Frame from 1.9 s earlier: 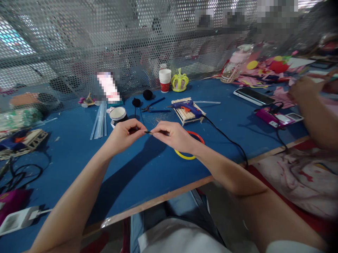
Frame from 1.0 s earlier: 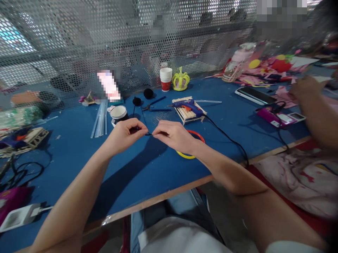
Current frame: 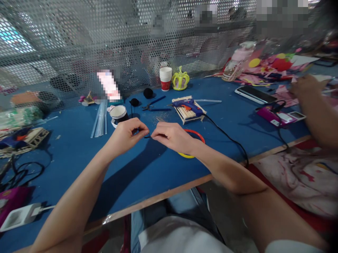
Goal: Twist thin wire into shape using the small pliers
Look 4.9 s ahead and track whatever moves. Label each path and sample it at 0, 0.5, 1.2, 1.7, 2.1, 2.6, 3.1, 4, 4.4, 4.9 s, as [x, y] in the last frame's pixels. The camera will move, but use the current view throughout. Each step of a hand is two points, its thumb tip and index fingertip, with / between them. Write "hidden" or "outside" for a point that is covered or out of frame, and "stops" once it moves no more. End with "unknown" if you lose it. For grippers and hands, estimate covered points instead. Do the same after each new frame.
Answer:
thin wire with black wrapping: [149, 136] [153, 132] [153, 128] [149, 136] [153, 129] [149, 135] [153, 126] [155, 139] [151, 141] [150, 157]
left hand: [148, 131]/[148, 134] [151, 133]/[152, 136] [152, 133]/[150, 136] [149, 134]/[148, 136] [152, 134]/[151, 137] [149, 133]/[147, 135] [151, 127]/[151, 126] [152, 128]/[147, 131] [152, 129]/[149, 131] [154, 140]/[150, 143]
right hand: [155, 136]/[154, 140] [158, 131]/[155, 134] [157, 130]/[155, 132] [154, 137]/[152, 139] [157, 130]/[155, 132] [153, 137]/[153, 138] [154, 128]/[155, 127] [150, 133]/[152, 132] [152, 129]/[151, 126] [150, 136]/[153, 137]

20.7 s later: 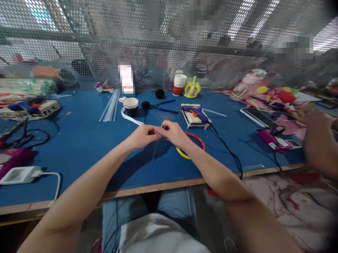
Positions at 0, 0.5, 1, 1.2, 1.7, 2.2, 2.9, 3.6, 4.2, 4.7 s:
right hand: [155, 128]/[163, 132] [156, 127]/[163, 131] [157, 127]/[161, 131] [156, 128]/[163, 131] [157, 127]/[161, 131] [157, 126]/[160, 129] [158, 126]/[159, 129] [163, 118]/[158, 127] [158, 124]/[162, 130] [160, 122]/[162, 127]

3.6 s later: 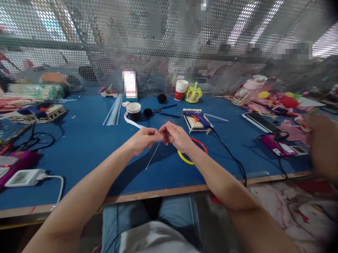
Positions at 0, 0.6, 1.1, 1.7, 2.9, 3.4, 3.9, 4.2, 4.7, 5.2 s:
thin wire with black wrapping: [156, 149] [157, 148] [156, 145] [155, 144] [156, 147] [157, 137] [159, 133] [158, 139] [158, 136] [163, 132]
right hand: [166, 123]/[161, 131] [161, 128]/[165, 135] [162, 127]/[165, 132] [162, 127]/[166, 133] [161, 130]/[162, 132] [160, 129]/[167, 135] [160, 130]/[166, 134] [161, 130]/[164, 132] [160, 131]/[167, 134] [164, 127]/[166, 132]

